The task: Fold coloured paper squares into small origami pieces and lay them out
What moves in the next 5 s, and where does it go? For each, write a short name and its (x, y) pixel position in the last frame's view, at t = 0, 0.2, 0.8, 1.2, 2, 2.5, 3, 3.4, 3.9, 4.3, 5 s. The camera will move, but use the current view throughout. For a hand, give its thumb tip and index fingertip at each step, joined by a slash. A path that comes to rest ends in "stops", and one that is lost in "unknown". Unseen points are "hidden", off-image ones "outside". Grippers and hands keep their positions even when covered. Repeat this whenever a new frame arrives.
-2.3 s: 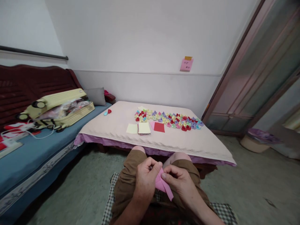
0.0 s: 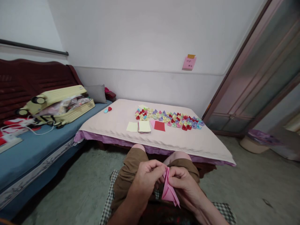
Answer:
pink folded origami paper: (168, 188) (168, 188) (168, 189) (169, 187) (166, 184) (166, 187) (163, 180) (166, 171) (165, 178) (165, 182) (165, 182)
left hand: (166, 169)/(169, 174) (167, 166)/(167, 175) (166, 168)/(168, 173) (167, 172)/(169, 176) (167, 171)/(163, 173) (164, 163)/(158, 173) (160, 158)/(155, 169) (161, 159)/(165, 176) (167, 167)/(163, 170) (164, 163)/(163, 168) (164, 164)/(161, 166)
right hand: (169, 181)/(170, 182) (169, 180)/(170, 181) (169, 181)/(170, 181) (169, 180)/(171, 181) (166, 176)/(170, 180) (164, 177)/(170, 182) (166, 176)/(161, 175) (169, 168)/(166, 171) (163, 170)/(167, 173) (164, 173)/(167, 176) (163, 170)/(167, 177)

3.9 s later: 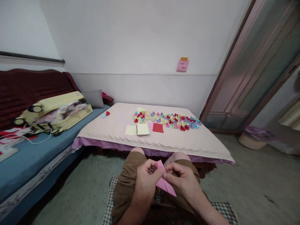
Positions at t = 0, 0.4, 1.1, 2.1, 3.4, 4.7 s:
pink folded origami paper: (163, 181) (163, 184) (163, 185) (164, 181) (160, 174) (161, 182)
left hand: (164, 169)/(161, 172) (162, 165)/(161, 171) (162, 167)/(159, 168) (158, 168)/(157, 167) (160, 168)/(161, 169) (156, 162)/(162, 168)

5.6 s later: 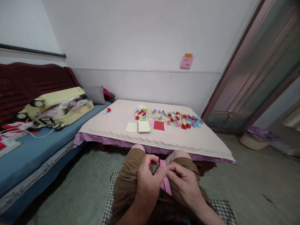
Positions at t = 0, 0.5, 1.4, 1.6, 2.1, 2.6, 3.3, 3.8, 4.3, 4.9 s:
pink folded origami paper: (165, 179) (164, 180) (164, 185) (165, 187) (165, 184) (163, 180) (170, 184) stops
left hand: (162, 165)/(159, 163) (161, 165)/(163, 171) (162, 165)/(162, 171) (163, 164)/(162, 170) (166, 167)/(163, 173) (163, 164)/(159, 171) (165, 170)/(166, 168) (167, 171)/(166, 170) (163, 169)/(165, 172) (163, 170)/(168, 172)

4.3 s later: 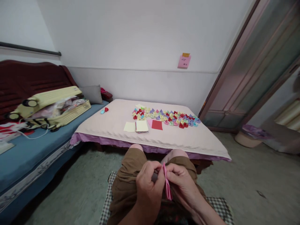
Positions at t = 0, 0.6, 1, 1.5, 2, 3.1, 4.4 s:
pink folded origami paper: (167, 182) (167, 184) (167, 185) (167, 185) (169, 186) (170, 188) (158, 168)
left hand: (160, 169)/(163, 172) (160, 170)/(166, 172) (161, 167)/(162, 169) (161, 166)/(162, 172) (161, 164)/(162, 174) (162, 168)/(162, 179) (151, 156)/(150, 165)
right hand: (165, 173)/(165, 175) (165, 173)/(165, 175) (164, 174)/(165, 176) (166, 174)/(167, 176) (167, 175)/(166, 177) (168, 177)/(168, 179) (170, 170)/(166, 168)

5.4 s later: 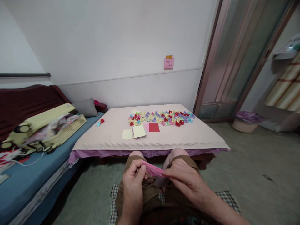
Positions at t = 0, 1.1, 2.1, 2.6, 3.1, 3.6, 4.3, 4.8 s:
pink folded origami paper: (154, 170) (160, 168) (160, 175) (160, 174) (162, 174) (163, 178) (161, 176) (164, 176)
right hand: (171, 176)/(162, 176) (168, 173)/(165, 178) (167, 167)/(170, 170) (167, 175)/(169, 176) (169, 170)/(172, 172) (169, 174)/(170, 178) (167, 175)/(171, 182) (168, 177)/(166, 178)

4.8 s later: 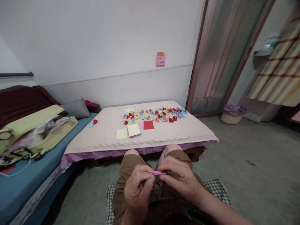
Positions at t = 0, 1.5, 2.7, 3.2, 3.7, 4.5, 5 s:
pink folded origami paper: (156, 173) (156, 172) (156, 168) (154, 166) (154, 167) stops
left hand: (152, 177)/(156, 178) (155, 172)/(153, 165) (149, 170)/(152, 170) (155, 172)/(149, 171) (156, 173)/(148, 163) (154, 167)/(153, 171) (151, 165)/(151, 172)
right hand: (160, 174)/(158, 175) (159, 168)/(159, 164) (161, 172)/(159, 173) (164, 173)/(160, 174) (156, 165)/(162, 174) (155, 166)/(159, 173) (155, 168)/(163, 176)

